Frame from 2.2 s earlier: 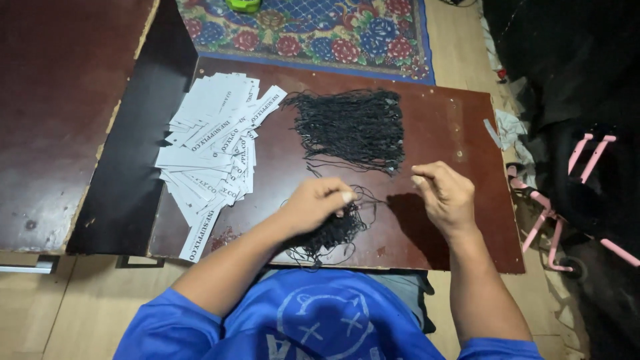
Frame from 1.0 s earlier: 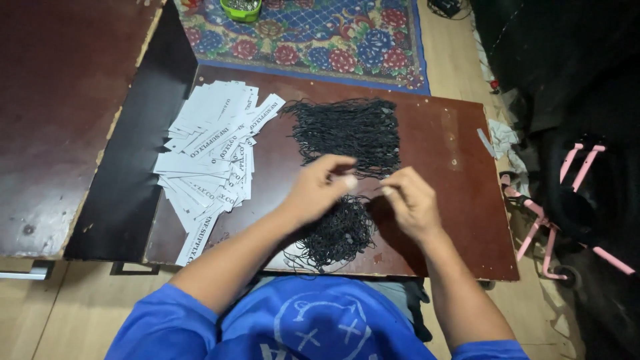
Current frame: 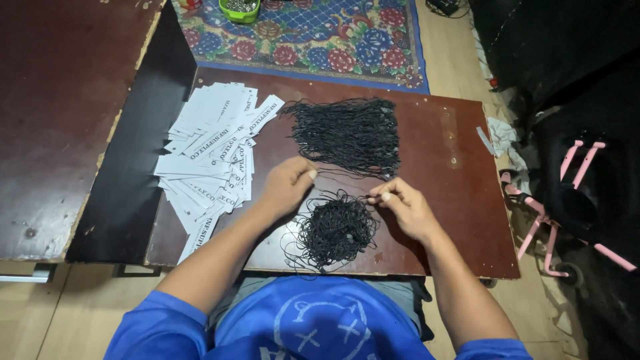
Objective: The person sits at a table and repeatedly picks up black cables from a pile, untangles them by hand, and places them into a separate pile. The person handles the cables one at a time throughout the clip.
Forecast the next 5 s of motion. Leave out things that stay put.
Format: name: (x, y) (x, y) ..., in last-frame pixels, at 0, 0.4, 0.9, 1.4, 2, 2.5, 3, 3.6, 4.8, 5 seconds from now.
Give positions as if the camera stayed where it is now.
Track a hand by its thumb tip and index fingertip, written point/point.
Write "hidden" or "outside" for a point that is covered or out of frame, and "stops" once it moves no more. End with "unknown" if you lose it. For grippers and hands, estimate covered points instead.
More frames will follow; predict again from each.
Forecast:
tangled bundle of black cords: (336, 230) (336, 230) (336, 230) (336, 230) (336, 230) (336, 230) (336, 230) (336, 230) (342, 228) (343, 219)
single black cord: (345, 184) (347, 177) (346, 184) (347, 175) (349, 171) (348, 172) (349, 173) hidden hidden hidden
left hand: (315, 172)/(315, 177) (307, 177)/(302, 176) (302, 179)/(299, 183) (309, 183)/(311, 177) (333, 197)/(323, 171) (316, 185)/(314, 177) (316, 182)/(311, 168) (320, 183)/(314, 170) (348, 259)/(363, 207) (342, 224)/(350, 204)
right hand: (384, 194)/(379, 197) (389, 188)/(388, 186) (399, 190)/(391, 187) (392, 190)/(386, 184) (373, 194)/(375, 177) (391, 193)/(388, 190) (395, 187)/(394, 184) (386, 196)/(383, 191) (384, 204)/(390, 201) (390, 192)/(390, 193)

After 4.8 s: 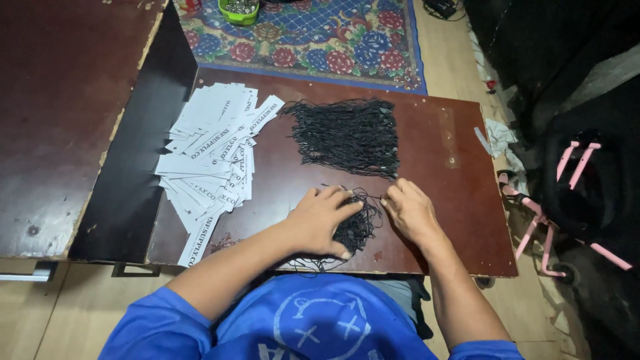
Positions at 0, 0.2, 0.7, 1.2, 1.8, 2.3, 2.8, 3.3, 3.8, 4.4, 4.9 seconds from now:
single black cord: hidden (377, 196) (372, 184) (371, 183) (356, 187) (348, 190) (349, 179) (349, 175) stops
left hand: (348, 257)/(363, 205) (342, 222)/(350, 202) (349, 194)/(352, 198) (347, 186)/(350, 187) (337, 197)/(328, 199) (325, 182)/(325, 182) (311, 175)/(305, 174) (306, 177)/(305, 180) (319, 186)/(315, 183) (318, 180)/(314, 175) (320, 178)/(321, 170)
right hand: (383, 203)/(389, 200) (389, 191)/(389, 192) (395, 176)/(391, 168) (403, 176)/(397, 171) (373, 199)/(374, 199) (374, 196)/(374, 198) (390, 185)/(389, 180) (396, 191)/(389, 188) (396, 192)/(388, 190) (393, 186)/(387, 183) (384, 190)/(379, 185)

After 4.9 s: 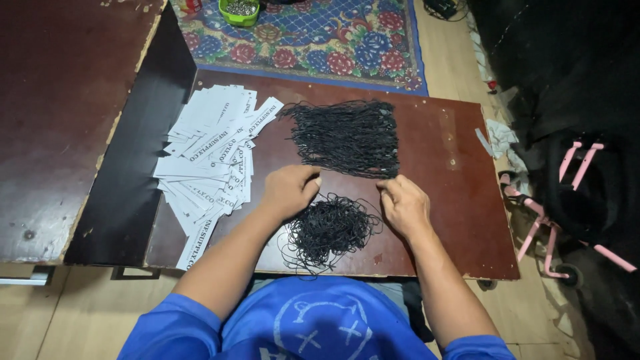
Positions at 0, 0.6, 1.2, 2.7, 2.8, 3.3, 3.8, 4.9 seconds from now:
left hand: (319, 180)/(320, 172) (340, 233)/(339, 202) (340, 206)/(343, 191) (341, 196)/(340, 195) (343, 199)/(341, 199) (341, 203)/(344, 203) (341, 208)/(340, 204) (348, 209)/(344, 193)
right hand: (384, 192)/(379, 187) (356, 209)/(363, 206) (368, 200)/(367, 195) (349, 212)/(353, 198) (355, 205)/(353, 189) (354, 207)/(353, 205) (360, 210)/(357, 208) (353, 213)/(352, 212)

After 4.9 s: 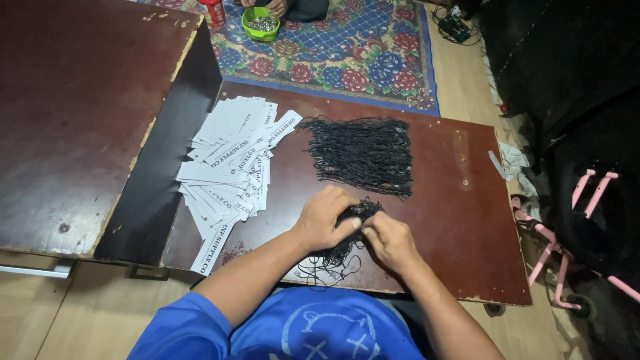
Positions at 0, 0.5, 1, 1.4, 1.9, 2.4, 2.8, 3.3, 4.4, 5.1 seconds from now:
single black cord: hidden hidden (380, 214) (381, 209) (372, 199) (375, 201) (372, 213) (369, 192) (366, 195) (359, 197)
left hand: (361, 222)/(357, 206) (361, 221)/(360, 204) (372, 231)/(373, 231) (360, 223)/(352, 221) (337, 189)/(335, 195) (357, 221)/(347, 222) (365, 224)/(355, 226) (329, 184)/(331, 188) (323, 195)/(326, 191) (316, 194)/(317, 193)
right hand: (364, 227)/(364, 226) (392, 215)/(388, 203) (389, 220)/(384, 210) (406, 212)/(398, 206) (403, 220)/(395, 210) (385, 224)/(374, 214) (385, 228)/(374, 220) (423, 199)/(416, 194) (419, 211)/(408, 208) (408, 215)/(398, 215)

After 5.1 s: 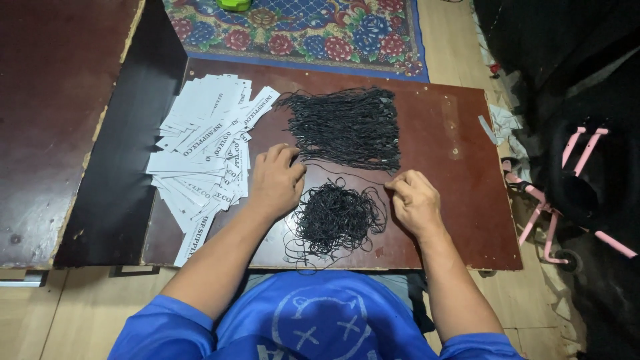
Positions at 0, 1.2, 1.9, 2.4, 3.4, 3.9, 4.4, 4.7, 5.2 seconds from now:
single black cord: hidden hidden hidden hidden (372, 199) (381, 199) (389, 198) (368, 173) (352, 197)
left hand: (301, 173)/(302, 172) (319, 183)/(313, 159) (318, 183)/(315, 170) (340, 217)/(335, 197) (369, 222)/(361, 220) (347, 206)/(355, 212) (381, 224)/(392, 216) (312, 173)/(316, 175) (338, 197)/(336, 200)
right hand: (398, 188)/(388, 189) (405, 176)/(403, 165) (392, 185)/(388, 177) (373, 207)/(373, 205) (376, 200)/(376, 198) (413, 192)/(414, 190) (403, 181)/(398, 183) (431, 165)/(424, 162) (371, 205)/(368, 207)

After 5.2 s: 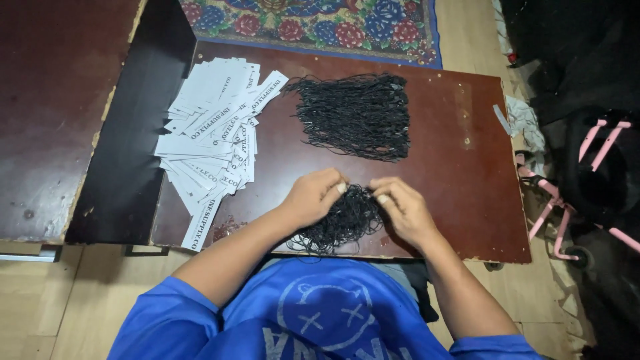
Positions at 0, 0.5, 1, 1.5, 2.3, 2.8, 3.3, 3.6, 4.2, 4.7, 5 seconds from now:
single black cord: (359, 186) (351, 164) (354, 166) (353, 159) (353, 156) hidden hidden hidden hidden hidden hidden
left hand: (345, 186)/(343, 189) (311, 161)/(303, 162) (303, 164)/(300, 164) (305, 161)/(307, 160) (342, 235)/(342, 192) (335, 198)/(346, 171) (335, 194)/(342, 174) (334, 190)/(338, 177) (336, 190)/(343, 180) (363, 188)/(367, 159) (357, 190)/(359, 185)
right hand: (378, 195)/(375, 197) (394, 170)/(394, 166) (416, 174)/(404, 169) (406, 177)/(396, 170) (384, 202)/(383, 198) (342, 193)/(344, 189) (348, 192)/(346, 181) (346, 196)/(349, 190) (352, 197)/(353, 190) (355, 186)/(357, 183) (375, 172)/(371, 173)

